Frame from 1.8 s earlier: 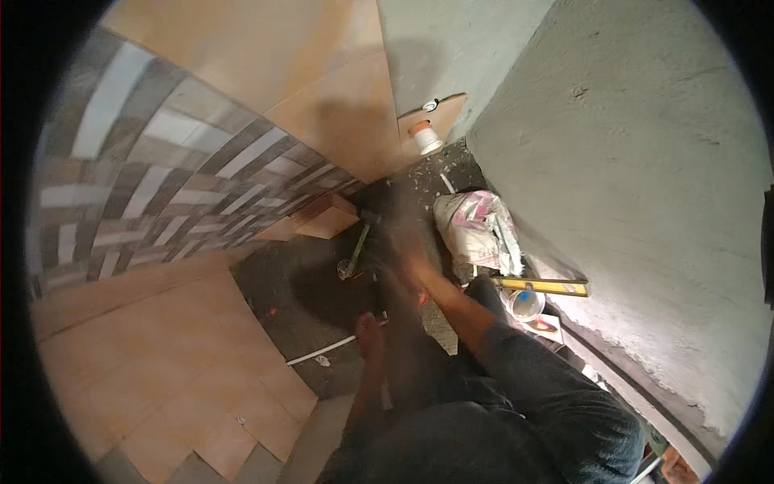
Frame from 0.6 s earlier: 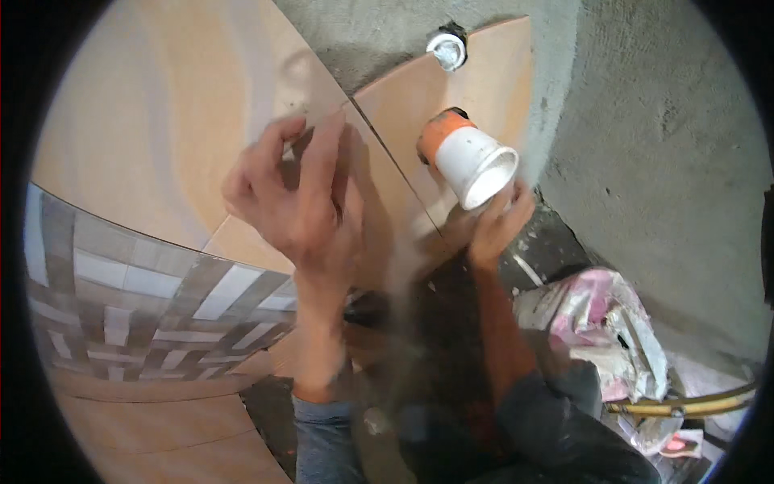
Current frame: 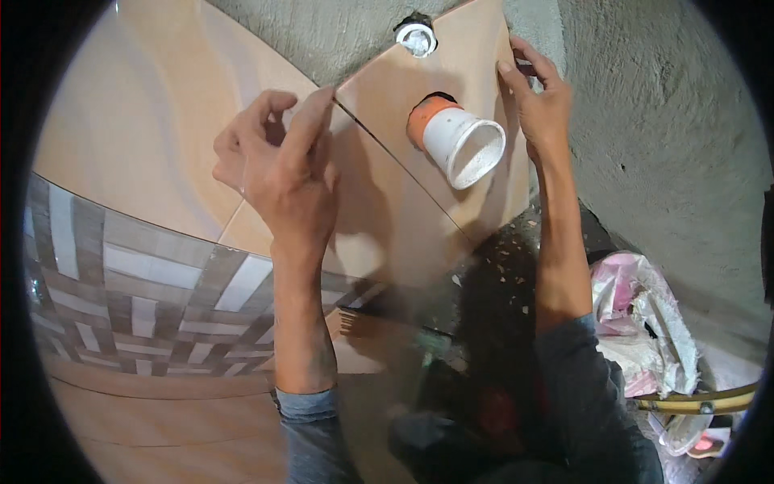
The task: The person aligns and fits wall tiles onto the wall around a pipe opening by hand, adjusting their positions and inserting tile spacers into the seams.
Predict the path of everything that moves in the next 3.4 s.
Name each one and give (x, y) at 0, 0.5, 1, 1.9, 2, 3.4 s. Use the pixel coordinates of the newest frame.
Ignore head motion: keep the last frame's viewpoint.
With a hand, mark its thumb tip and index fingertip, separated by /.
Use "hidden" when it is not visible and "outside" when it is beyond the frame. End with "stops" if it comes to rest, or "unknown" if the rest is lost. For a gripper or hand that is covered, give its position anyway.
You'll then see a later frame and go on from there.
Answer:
beige tile with round pipe hole: (445, 126) (455, 121) (457, 116) (460, 114) (449, 121) (456, 118)
left hand: (314, 133)/(326, 95) (344, 147)/(267, 112) (328, 126)/(245, 90) (316, 112)/(227, 71) (277, 108)/(201, 87) (321, 123)/(336, 104)
right hand: (500, 64)/(510, 44) (504, 60)/(510, 42) (513, 56)/(507, 42) (515, 56)/(506, 42) (516, 56)/(507, 42) (514, 67)/(505, 38)

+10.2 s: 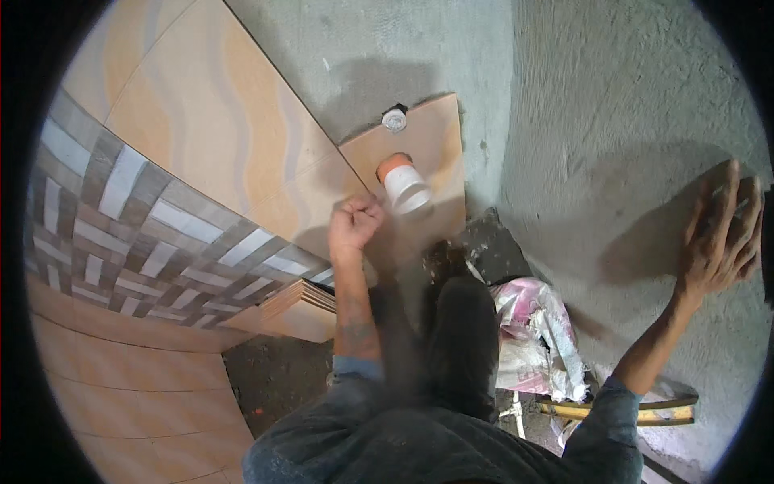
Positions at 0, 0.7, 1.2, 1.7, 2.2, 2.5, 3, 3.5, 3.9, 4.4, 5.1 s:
beige tile with round pipe hole: (409, 174) (409, 174) (404, 190) (405, 166) (407, 163) (410, 169) stops
left hand: (353, 195)/(352, 196) (393, 336)/(382, 322) (398, 379)/(383, 362) (385, 375)/(371, 362) (382, 377)/(364, 366) (402, 388)/(386, 370) (399, 385)/(386, 372) (389, 378)/(384, 373) (361, 372)/(367, 370) (434, 351)/(433, 332) (286, 320)/(276, 313)
right hand: (705, 191)/(726, 171) (476, 200)/(478, 205) (470, 190)/(472, 196) (467, 188)/(471, 184) (473, 186)/(471, 190) (453, 191)/(460, 205) (400, 224)/(420, 221) (468, 208)/(468, 213) (500, 187)/(500, 184) (598, 165)/(561, 147) (561, 159)/(544, 144)

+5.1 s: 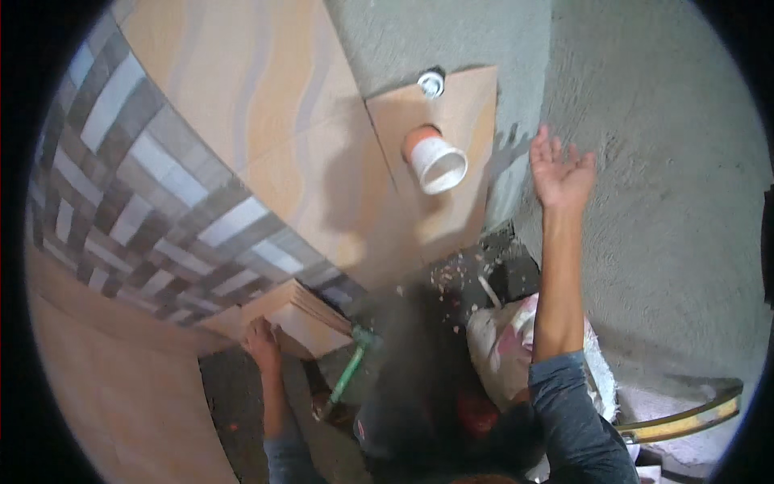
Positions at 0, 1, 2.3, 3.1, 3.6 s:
beige wavy-patterned tile: (302, 330) (268, 331) outside outside (411, 4)
left hand: (271, 328)/(261, 319) (229, 330)/(221, 320) outside outside outside
right hand: (592, 155)/(571, 145) (547, 112)/(534, 104) outside outside outside

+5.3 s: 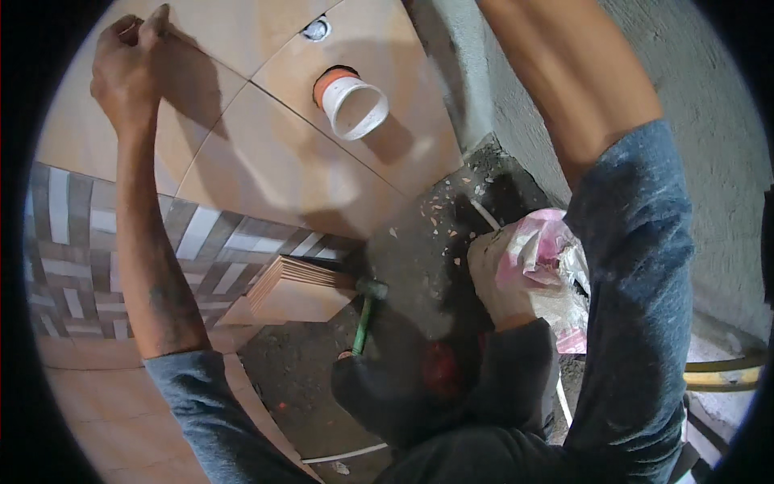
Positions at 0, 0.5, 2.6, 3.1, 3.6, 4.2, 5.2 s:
beige wavy-patterned tile: (260, 18) outside hidden hidden outside outside outside
left hand: (162, 13)/(130, 23) (182, 20)/(148, 16) unknown

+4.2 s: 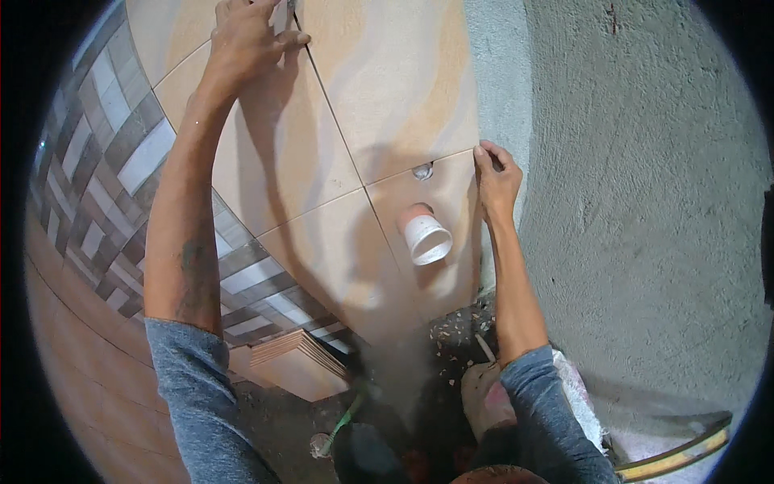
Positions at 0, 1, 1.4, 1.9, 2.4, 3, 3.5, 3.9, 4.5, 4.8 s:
beige wavy-patterned tile: (393, 79) (399, 74) (392, 77) (390, 72) (409, 119) (405, 95) (402, 78) (393, 77) (394, 83) (399, 103)
left hand: (292, 43)/outside (301, 49)/outside (303, 47)/outside (311, 61)/outside (317, 112)/(284, 50) (339, 194)/(333, 137) (368, 200)/(347, 148) (360, 192)/(344, 146) (357, 201)/(339, 156) (359, 207)/(345, 166)
right hand: (476, 150)/(481, 143) (476, 152)/(481, 147) (473, 142)/(485, 133) (449, 71)/(471, 50) (458, 68)/(470, 40) (452, 62)/(465, 35) (456, 75)/(476, 50) (457, 75)/(474, 51) (455, 72)/(475, 48) (462, 72)/(478, 50)

